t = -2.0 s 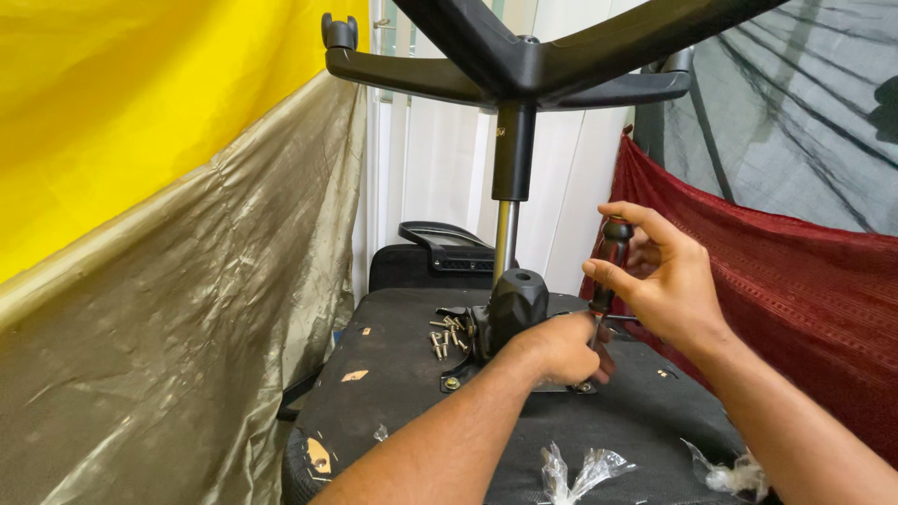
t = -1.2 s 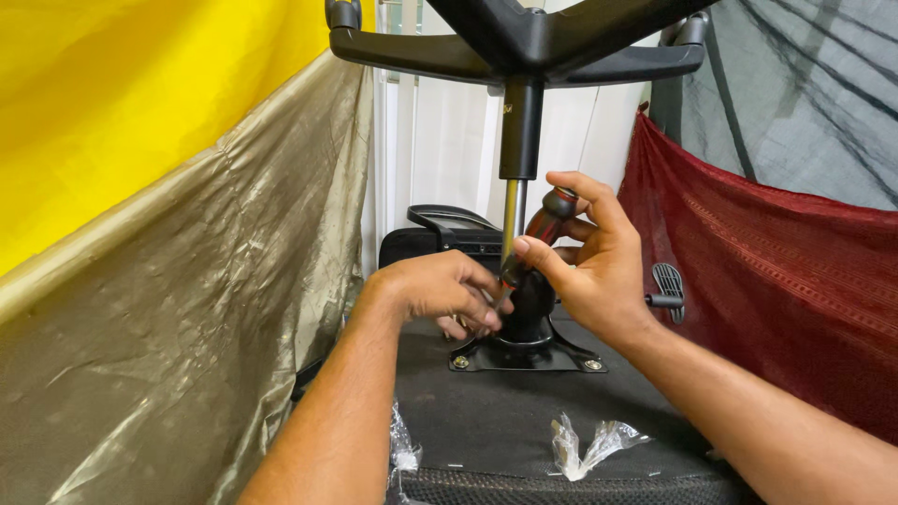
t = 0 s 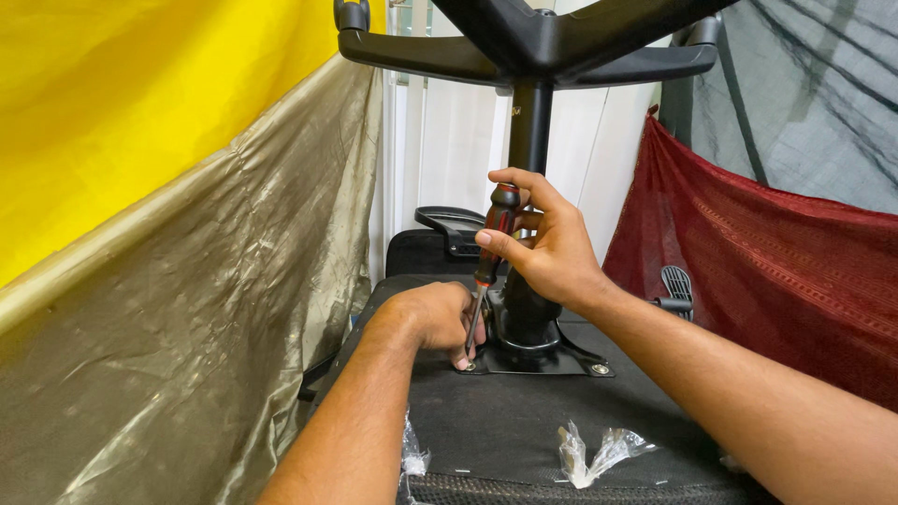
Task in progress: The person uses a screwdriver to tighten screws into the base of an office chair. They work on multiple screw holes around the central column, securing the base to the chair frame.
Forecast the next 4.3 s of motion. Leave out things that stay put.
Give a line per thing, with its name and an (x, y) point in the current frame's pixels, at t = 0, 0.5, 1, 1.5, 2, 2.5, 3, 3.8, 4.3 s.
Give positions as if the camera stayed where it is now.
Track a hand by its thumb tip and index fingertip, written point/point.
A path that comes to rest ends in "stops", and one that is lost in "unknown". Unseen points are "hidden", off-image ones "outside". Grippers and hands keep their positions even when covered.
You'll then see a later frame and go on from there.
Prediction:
left hand: (457, 367)/(473, 343) (458, 368)/(476, 344) (463, 374)/(469, 347) (460, 359)/(470, 345) (466, 352)/(483, 340) (483, 329)/(487, 317) (490, 321)/(491, 306) (494, 281)/(498, 273) (510, 293)/(486, 272)
right hand: (479, 239)/(491, 177) (483, 237)/(487, 177) (492, 238)/(489, 180) (485, 223)/(485, 182) (486, 212)/(480, 188) (485, 198)/(472, 180) (494, 202)/(466, 172) (496, 190)/(460, 191) (483, 204)/(466, 189)

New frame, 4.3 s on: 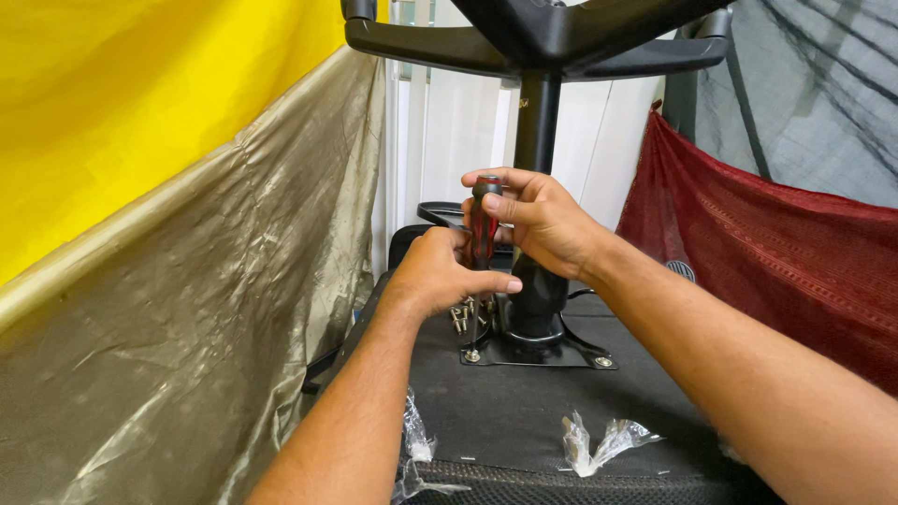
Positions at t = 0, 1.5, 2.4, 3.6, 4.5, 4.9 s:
left hand: (511, 287)/(487, 267) (485, 275)/(489, 252) (508, 267)/(487, 253) (498, 265)/(485, 257) (487, 308)/(476, 278) (473, 368)/(481, 353)
right hand: (485, 198)/(468, 183) (496, 196)/(467, 182) (477, 211)/(451, 190) (483, 201)/(458, 193) (490, 206)/(463, 193) (477, 205)/(471, 198)

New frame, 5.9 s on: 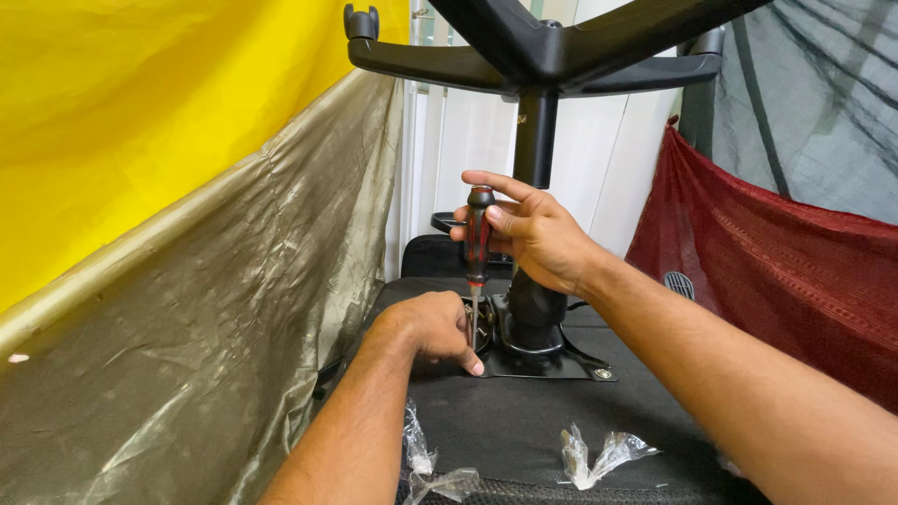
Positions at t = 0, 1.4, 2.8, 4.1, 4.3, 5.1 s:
left hand: (470, 374)/(458, 355) (473, 367)/(491, 338) (474, 371)/(490, 340) (476, 372)/(479, 338) (483, 371)/(478, 343) (482, 357)/(474, 344)

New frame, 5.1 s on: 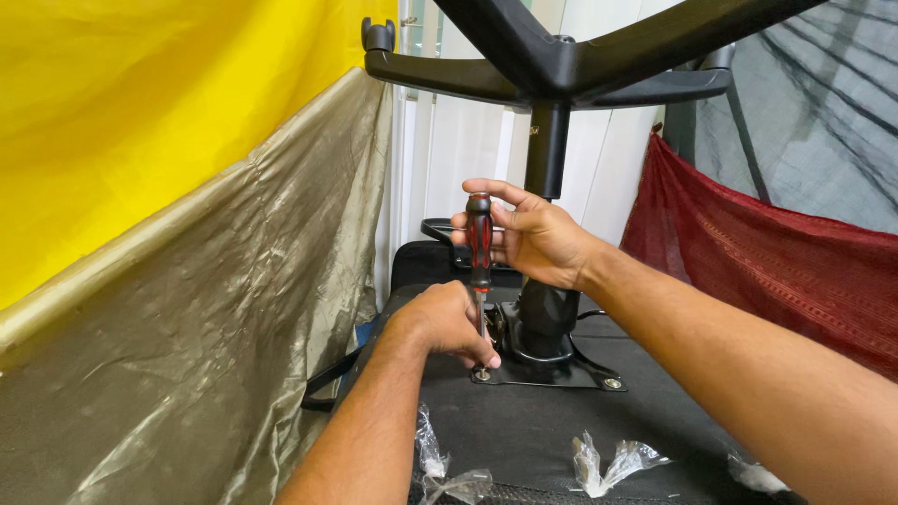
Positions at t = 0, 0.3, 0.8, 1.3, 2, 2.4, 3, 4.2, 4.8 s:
left hand: (489, 363)/(480, 350) (479, 341)/(494, 331) (491, 344)/(492, 330) (490, 344)/(487, 330) (490, 352)/(489, 339) (486, 360)/(491, 341) (479, 373)/(499, 347) (479, 381)/(494, 361) (483, 380)/(497, 355)

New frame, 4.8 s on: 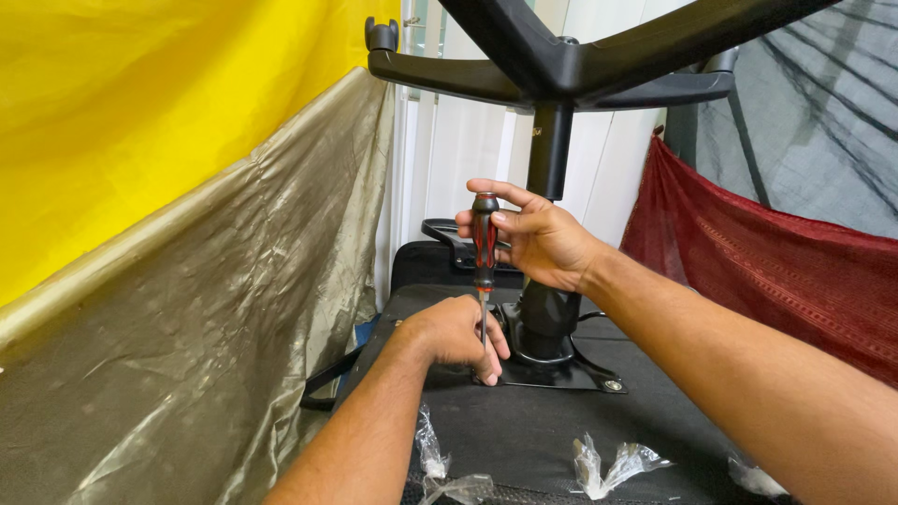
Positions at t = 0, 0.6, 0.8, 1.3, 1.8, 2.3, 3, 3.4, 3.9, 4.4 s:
left hand: (484, 382)/(498, 357) (482, 384)/(499, 355) (489, 383)/(498, 356) (493, 384)/(495, 355) (488, 386)/(496, 353) (506, 325)/(486, 317) (504, 278)/(474, 263) (502, 278)/(485, 261) (494, 270)/(495, 255) (501, 275)/(469, 272)
right hand: (492, 216)/(469, 186) (485, 217)/(472, 189) (481, 216)/(472, 195) (483, 218)/(462, 185) (463, 230)/(464, 206) (481, 231)/(466, 194) (465, 241)/(468, 209) (493, 208)/(468, 193) (489, 221)/(470, 189) (469, 228)/(460, 195)

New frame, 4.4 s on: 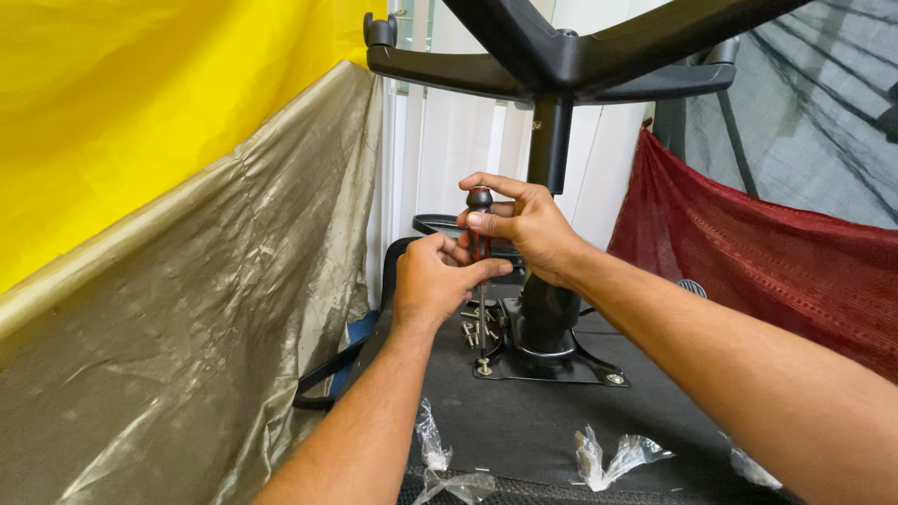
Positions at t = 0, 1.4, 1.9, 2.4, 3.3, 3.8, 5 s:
left hand: (503, 266)/(470, 265) (505, 270)/(481, 257) (483, 264)/(477, 234) (507, 277)/(484, 245) (508, 274)/(482, 256) (489, 262)/(489, 247) (480, 267)/(466, 240)
right hand: (470, 219)/(461, 187) (469, 226)/(464, 194) (486, 226)/(462, 178) (462, 235)/(470, 204) (474, 230)/(470, 195) (484, 216)/(462, 187) (481, 219)/(461, 183)

